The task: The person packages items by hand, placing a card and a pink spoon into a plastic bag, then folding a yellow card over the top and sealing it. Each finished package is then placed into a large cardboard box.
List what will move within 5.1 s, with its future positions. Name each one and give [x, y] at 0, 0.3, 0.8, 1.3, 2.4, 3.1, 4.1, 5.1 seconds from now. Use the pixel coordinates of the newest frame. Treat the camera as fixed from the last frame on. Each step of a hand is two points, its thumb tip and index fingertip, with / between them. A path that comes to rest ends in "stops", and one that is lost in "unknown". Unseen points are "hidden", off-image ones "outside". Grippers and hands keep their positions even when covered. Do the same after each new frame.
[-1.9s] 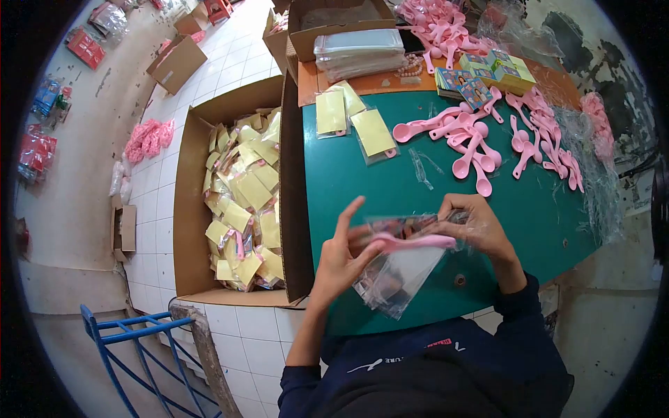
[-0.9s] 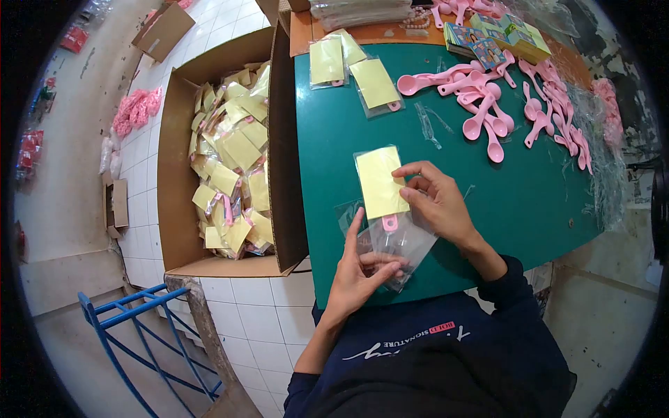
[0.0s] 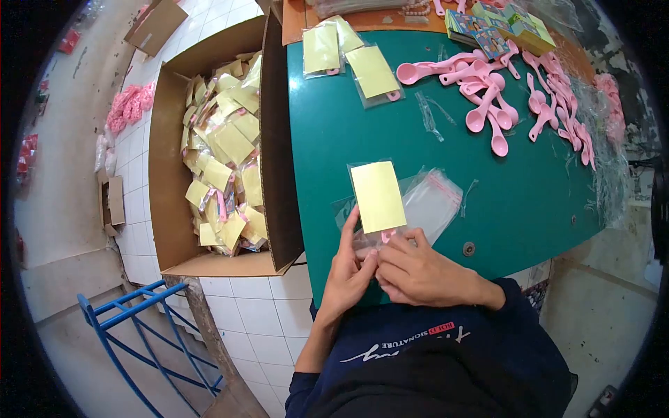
clear plastic bag: [378, 209] [382, 211] [388, 221] [392, 218] [385, 175] [340, 60] stops
yellow-backed picture card: [377, 195] [380, 193] [384, 202] [391, 209] [384, 168] [341, 54] stops
pink plastic spoon: [388, 236] [391, 232] [395, 242] [403, 249] [401, 218] [335, 84] stops
clear plastic bag: hidden hidden hidden hidden hidden [402, 203] [415, 209] [401, 182]
pink plastic spoon: [484, 106] [484, 106] [484, 106] [484, 106] [484, 106] [501, 133] [462, 190] [404, 204]
left hand: [374, 249]/[351, 207] [379, 246]/[367, 205] [371, 260]/[385, 242] [387, 263]/[384, 253] [378, 216]/[371, 182] [411, 204]/[403, 195] [413, 209]/[410, 187] [396, 172]/[424, 174]
right hand: [386, 285]/[386, 274] [527, 191]/[524, 187] [417, 247]/[414, 236] [425, 253]/[427, 244] [433, 196]/[426, 175] [526, 149]/[527, 135] [488, 176]/[510, 159] [492, 31]/[491, 23]

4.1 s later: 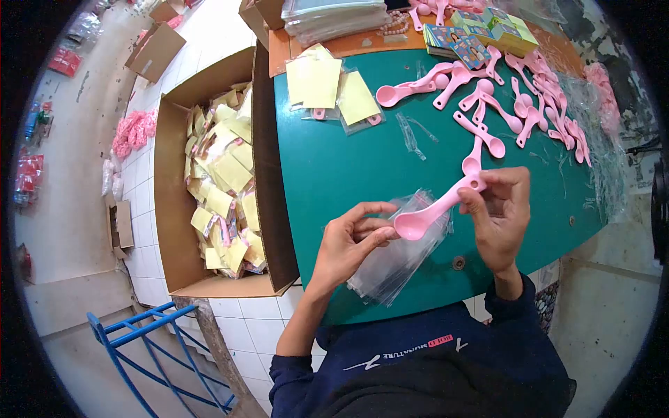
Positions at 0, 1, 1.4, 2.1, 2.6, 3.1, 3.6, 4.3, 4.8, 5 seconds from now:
clear plastic bag: [395, 230] [369, 211] [369, 201] [390, 232] [401, 242] [392, 249] [367, 229] [368, 233] [368, 236] [376, 240]
yellow-backed picture card: [470, 51] [469, 50] [472, 47] [434, 196] [417, 230] [397, 245] [362, 216] [366, 221] [365, 221] [371, 223]
pink plastic spoon: [437, 209] [376, 227] [362, 223] [380, 235] [396, 261] [396, 262] [388, 241] [394, 248] [387, 254] [395, 254]
left hand: [392, 230]/[390, 209] [360, 201]/[391, 199] [349, 187]/[374, 185] [382, 208]/[396, 206] [394, 249]/[388, 188] [364, 278]/[362, 220] [361, 273]/[343, 239] [370, 273]/[345, 238] [362, 278]/[374, 268] [367, 285]/[381, 277]
right hand: [459, 194]/[482, 174] [467, 40]/[466, 32] [484, 40]/[484, 35] [462, 189]/[460, 173] [428, 234]/[434, 221] [429, 249]/[437, 245] [402, 292]/[384, 261] [386, 300]/[382, 291] [518, 178]/[520, 152] [411, 269]/[403, 247]

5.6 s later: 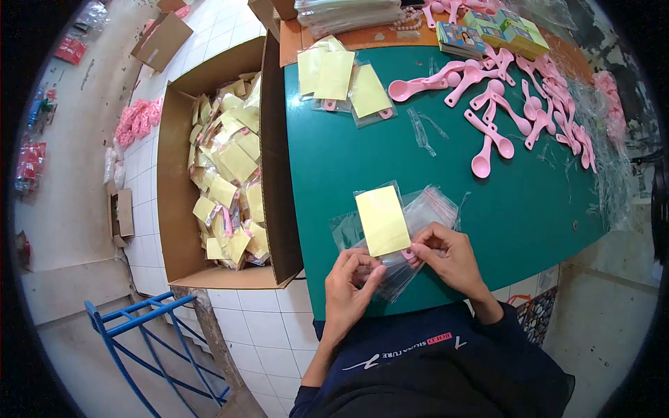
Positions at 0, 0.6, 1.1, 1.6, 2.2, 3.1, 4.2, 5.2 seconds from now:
clear plastic bag: [385, 228] [383, 229] [331, 102] stops
yellow-backed picture card: [383, 220] [382, 222] [330, 97] stops
pink plastic spoon: [409, 254] [406, 259] [347, 125] stops
clear plastic bag: hidden hidden hidden [396, 223] [400, 221] [408, 214] [372, 182] [379, 210]
yellow-backed picture card: hidden hidden hidden hidden [467, 34] [467, 34] [462, 24] [436, 176]
pink plastic spoon: [415, 88] [415, 88] [414, 87] [461, 110] [442, 196] [429, 196] [376, 202] [373, 218]
left hand: [382, 268]/[375, 263] [374, 262]/[368, 251] [380, 168]/[365, 157] [397, 209]/[391, 198] [398, 213]/[387, 191] [404, 203]/[397, 176] [360, 158]/[389, 164] [380, 178]/[397, 189]
right hand: [413, 249]/[417, 248] [412, 248]/[407, 229] [424, 84]/[420, 73] [492, 125]/[482, 112] [458, 183]/[471, 160] [451, 178]/[465, 162] [476, 26]/[475, 21] [467, 144]/[465, 132]

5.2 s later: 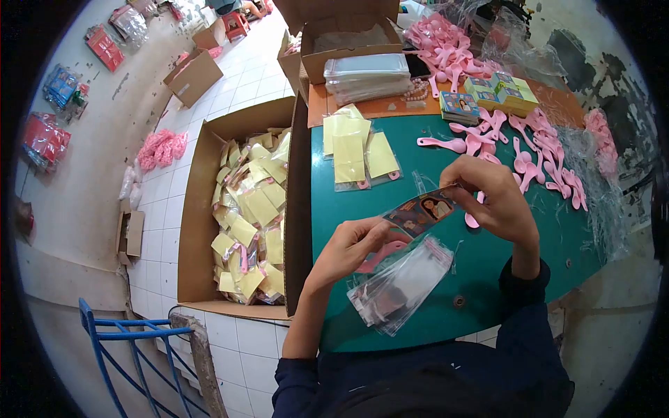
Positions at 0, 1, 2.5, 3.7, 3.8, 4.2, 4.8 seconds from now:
clear plastic bag: [385, 249] [397, 240] [374, 250] [375, 251] [377, 250] [380, 264] [379, 263]
yellow-backed picture card: [422, 212] [396, 233] [370, 237] [371, 238] [372, 236] [376, 253] [377, 255]
pink plastic spoon: [379, 256] [390, 250] [391, 261] [390, 265] [395, 259] [394, 284] [398, 283]
left hand: [386, 223]/[399, 233] [369, 257]/[346, 204] [371, 284]/[365, 249] [371, 281]/[381, 267] [369, 283]/[384, 274] [367, 303]/[368, 288] [372, 283]/[365, 280]
right hand: [449, 193]/[447, 184] [425, 242]/[435, 238] [457, 303]/[452, 294] [515, 173]/[516, 157] [434, 263]/[425, 236] [404, 288]/[402, 281] [405, 272]/[406, 273]

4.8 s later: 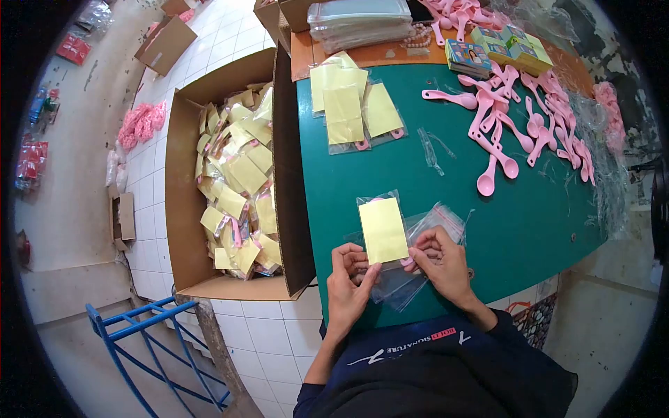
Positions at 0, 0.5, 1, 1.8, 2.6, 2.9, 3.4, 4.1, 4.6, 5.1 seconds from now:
clear plastic bag: [384, 235] [360, 130] [358, 109] stops
yellow-backed picture card: [383, 230] [359, 125] [357, 104] stops
pink plastic spoon: [407, 261] [385, 166] hidden hidden hidden hidden hidden hidden hidden hidden
clear plastic bag: hidden hidden [407, 247] [414, 242] [414, 237] [420, 239] [419, 212] [403, 196] [428, 210] [420, 179]
yellow-backed picture card: hidden hidden hidden [482, 55] [482, 55] [482, 55] [469, 54] [457, 160] [442, 204] [425, 175]
pink plastic spoon: [495, 154] [503, 159] [513, 167] [473, 200] [466, 198] [455, 210] [408, 222] [395, 220] [411, 229] [411, 194]
left hand: [378, 262]/[370, 258] [361, 174]/[338, 143] [416, 232]/[415, 215] [409, 233]/[403, 220] [412, 225]/[414, 207] [423, 223]/[427, 206] [400, 199]/[421, 204] [394, 173]/[415, 183] [421, 199]/[428, 172] [382, 197]/[368, 147]
right hand: [414, 248]/[415, 249] [470, 161]/[469, 147] [511, 166]/[510, 147] [497, 188]/[500, 177] [488, 183]/[502, 165] [472, 192]/[488, 172] [474, 45]/[485, 46] [486, 155]/[482, 139] [452, 207]/[451, 187] [455, 178]/[460, 168]

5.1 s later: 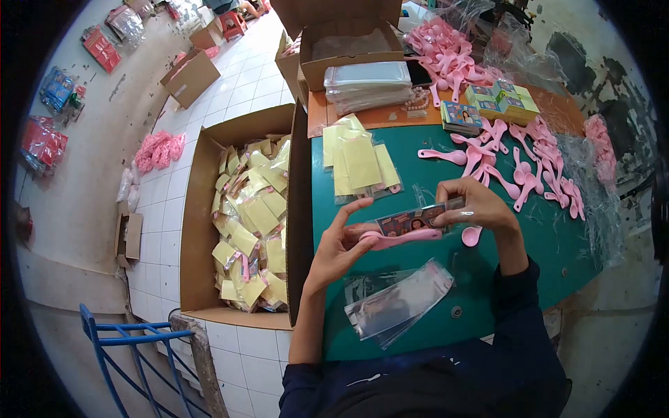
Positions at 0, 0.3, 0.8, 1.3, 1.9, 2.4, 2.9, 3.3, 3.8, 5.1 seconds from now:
clear plastic bag: [408, 225] [410, 231] [377, 271] [377, 278] [379, 271] [385, 278] [380, 266] [378, 268] [354, 172] [342, 165]
yellow-backed picture card: [411, 220] [404, 225] [373, 257] [373, 266] [378, 258] [381, 260] [378, 259] [376, 261] [353, 168] [342, 160]
pink plastic spoon: [400, 237] [409, 243] hidden hidden [392, 285] [399, 287] [402, 282] [398, 284] [366, 197] hidden
pink plastic spoon: [474, 232] [474, 232] [474, 232] [474, 232] [474, 232] [474, 232] [474, 232] [474, 232] [474, 232] [436, 311]
left hand: [376, 239]/[367, 199] [380, 245]/[371, 206] [369, 299]/[348, 270] [364, 317]/[357, 292] [370, 308]/[369, 291] [365, 308]/[359, 288] [379, 296]/[375, 293] [375, 292]/[367, 282] [350, 220]/[335, 188] [387, 274]/[384, 261]
right hand: [437, 223]/[442, 216] [423, 221]/[437, 218] [402, 310]/[389, 289] [384, 327]/[382, 317] [506, 225]/[505, 216] [404, 295]/[404, 287] [407, 279]/[407, 277] [406, 275]/[406, 271] [462, 201]/[458, 176] [430, 292]/[433, 281]

